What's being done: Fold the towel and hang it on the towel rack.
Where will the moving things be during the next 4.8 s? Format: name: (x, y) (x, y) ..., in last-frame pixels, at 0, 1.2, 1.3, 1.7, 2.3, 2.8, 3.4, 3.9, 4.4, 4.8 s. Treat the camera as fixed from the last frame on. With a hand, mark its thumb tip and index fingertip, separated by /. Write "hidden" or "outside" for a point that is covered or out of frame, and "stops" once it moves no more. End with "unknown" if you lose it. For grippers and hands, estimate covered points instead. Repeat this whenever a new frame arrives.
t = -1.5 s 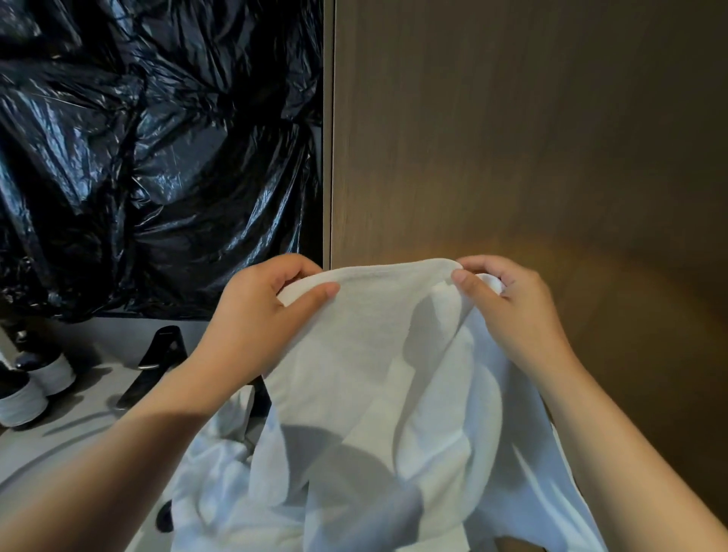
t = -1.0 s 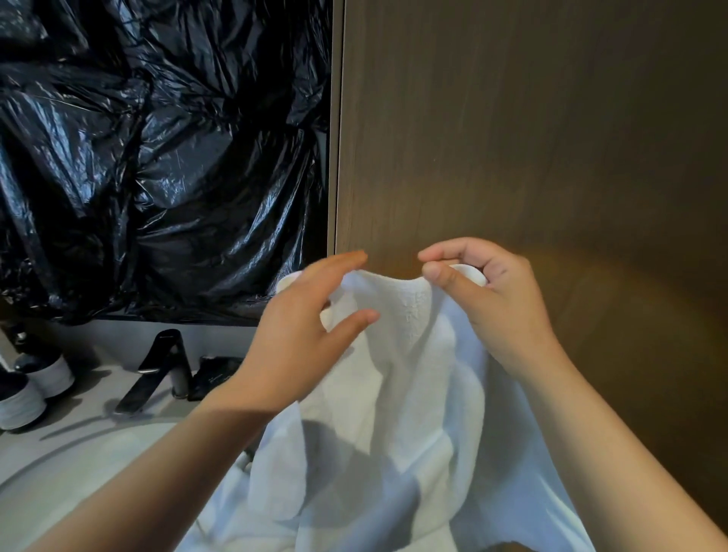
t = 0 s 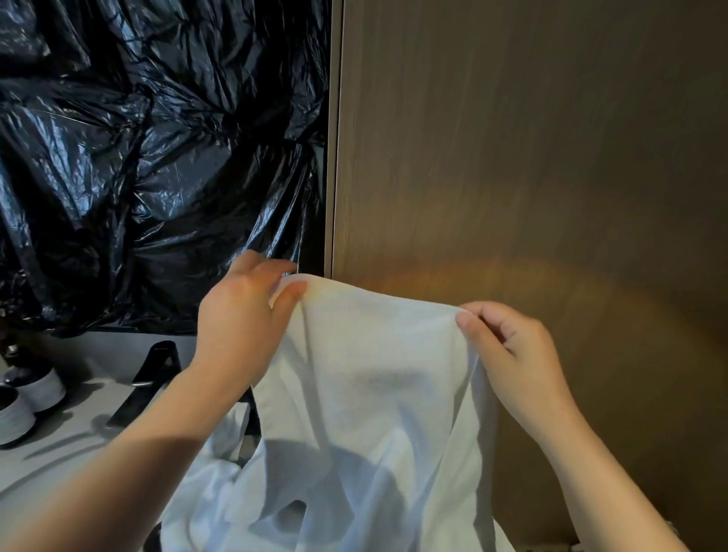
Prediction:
white towel: (381, 410) (367, 432) (370, 439) (365, 447) (362, 456) (354, 455) (401, 403) (409, 447) (398, 454) (388, 460)
left hand: (298, 280)/(293, 267) (336, 256)/(344, 264) (342, 256)/(352, 264) (364, 259)/(376, 267) (321, 269)/(330, 274) (328, 268)/(337, 274) (380, 223)/(389, 231) (387, 330)/(363, 315) (380, 490)/(345, 438) (397, 536)/(342, 459)
right hand: (460, 313)/(445, 322) (428, 367)/(424, 360) (407, 382)/(405, 364) (370, 368)/(388, 356) (421, 401)/(429, 410) (419, 435)/(425, 448) (531, 289)/(507, 287) (464, 366)/(469, 358) (439, 389)/(437, 394) (433, 452)/(431, 463)

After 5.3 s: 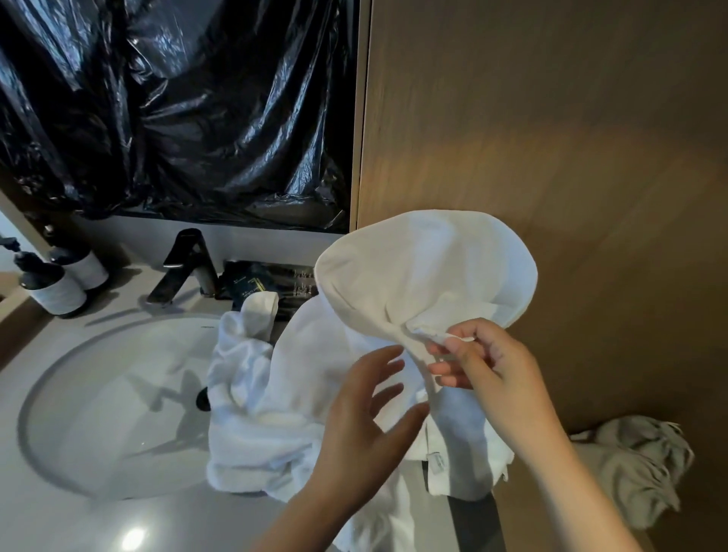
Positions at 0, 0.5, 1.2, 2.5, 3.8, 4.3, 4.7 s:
white towel: (409, 336) (406, 335) (407, 336) (422, 341) (369, 221) (402, 236) (470, 186)
left hand: (427, 406)/(404, 354) (404, 357)/(410, 369) (378, 310)/(385, 276) (401, 292)/(413, 269) outside outside outside
right hand: (447, 339)/(441, 344) (445, 336)/(436, 343) (447, 292)/(441, 302) (430, 271)/(430, 286) (488, 181)/(484, 197) (560, 169)/(562, 205) (656, 24)/(658, 82)

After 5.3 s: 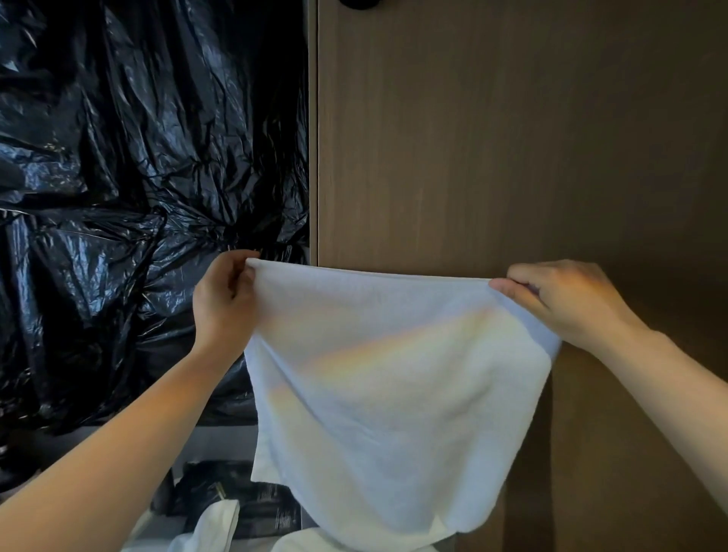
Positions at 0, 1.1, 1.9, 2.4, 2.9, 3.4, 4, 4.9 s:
white towel: (392, 393) (387, 505) outside outside (439, 551) (405, 483) (402, 519) (391, 526)
left hand: (241, 270)/(254, 254) (390, 392)/(383, 379) (385, 516)/(365, 537) (367, 533)/outside (338, 526)/(308, 542) (298, 354)/(270, 393) (305, 397)/(297, 403) (318, 414)/(322, 401)
right hand: (499, 283)/(528, 304) (416, 393)/(405, 405) (442, 423)/(437, 440) (480, 415)/(469, 427) (523, 364)/(514, 380) (556, 331)/(537, 349) (551, 388)/(545, 409) (496, 425)/(504, 402)

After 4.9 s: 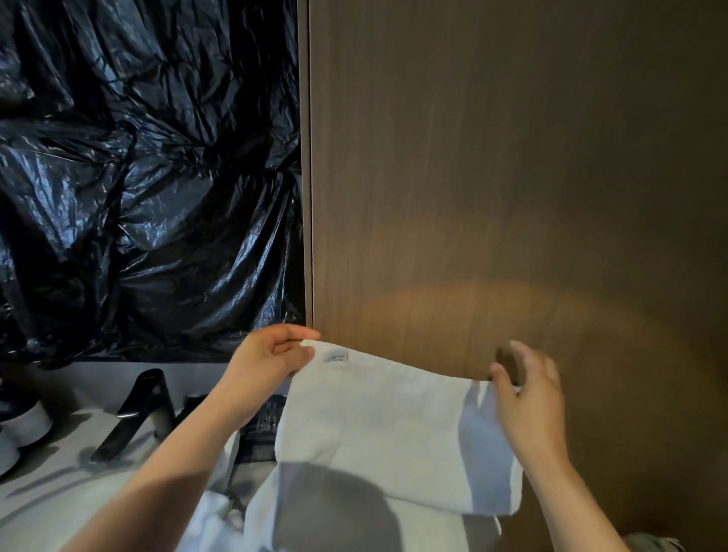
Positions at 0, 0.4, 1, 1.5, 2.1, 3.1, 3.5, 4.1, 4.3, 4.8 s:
white towel: (387, 455) (387, 470) (386, 485) (400, 498) (399, 517) (421, 493) (427, 498) (449, 470) (434, 451) (435, 474)
left hand: (313, 351)/(318, 339) (355, 355)/(355, 334) (361, 378)/(357, 395) (377, 386)/(391, 404) (405, 402)/(413, 415) (409, 437)/(396, 415) (422, 454)/(390, 469) (372, 435)/(358, 457) (345, 381)/(329, 416) (364, 401)/(325, 423)
right hand: (495, 364)/(505, 342) (394, 360)/(384, 341) (407, 363)/(392, 377) (426, 366)/(402, 377) (410, 382)/(404, 402) (451, 346)/(446, 370) (470, 345)/(462, 366) (546, 318)/(526, 337) (572, 308)/(547, 322) (550, 315)/(531, 331)

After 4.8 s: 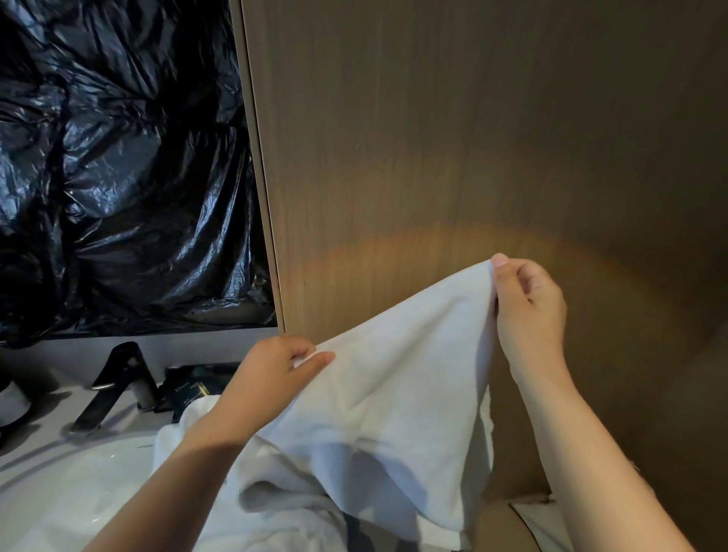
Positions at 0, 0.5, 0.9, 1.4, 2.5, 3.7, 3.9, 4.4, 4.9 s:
white towel: (398, 410) (396, 404) (390, 408) (400, 409) (414, 420) (397, 402) (398, 401) (396, 346) (385, 346)
left hand: (331, 351)/(294, 373) (302, 369)/(288, 386) (287, 377)/(270, 394) (287, 388)/(254, 401) (327, 426)/(322, 438) (277, 363)/(250, 373) (281, 368)/(258, 359) (262, 242)/(275, 257) (220, 172)/(225, 187)
right hand: (504, 254)/(487, 271) (501, 246)/(483, 264) (502, 248)/(486, 266) (521, 247)/(503, 261) (511, 247)/(496, 256) (523, 253)/(512, 264) (535, 245)/(523, 260) (586, 202)/(571, 216) (596, 185)/(572, 215)

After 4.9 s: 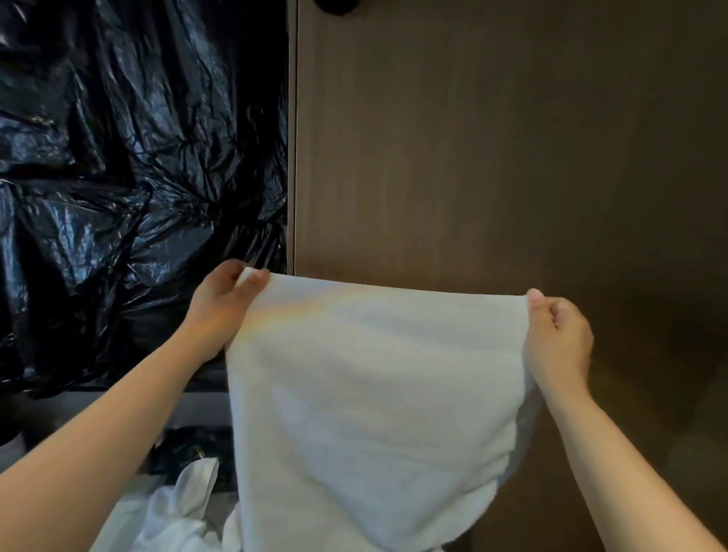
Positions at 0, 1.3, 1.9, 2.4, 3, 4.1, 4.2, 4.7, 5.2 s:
white towel: (381, 410) (392, 432) (377, 461) (358, 471) (352, 462) (342, 452) (344, 456) (353, 450) (355, 427)
left hand: (265, 265)/(266, 275) (325, 322)/(321, 336) (354, 362)/(366, 367) (348, 404)/(358, 408) (356, 394)/(363, 390) (322, 381)/(323, 370) (324, 381)/(326, 372) (314, 379)/(323, 365) (315, 333)/(327, 322)
right hand: (541, 289)/(528, 310) (479, 319)/(478, 339) (409, 358)/(398, 349) (387, 402)/(370, 389) (359, 401)/(382, 402) (388, 435)/(392, 432) (392, 439)/(397, 435) (418, 407)/(417, 415) (434, 351)/(447, 368)

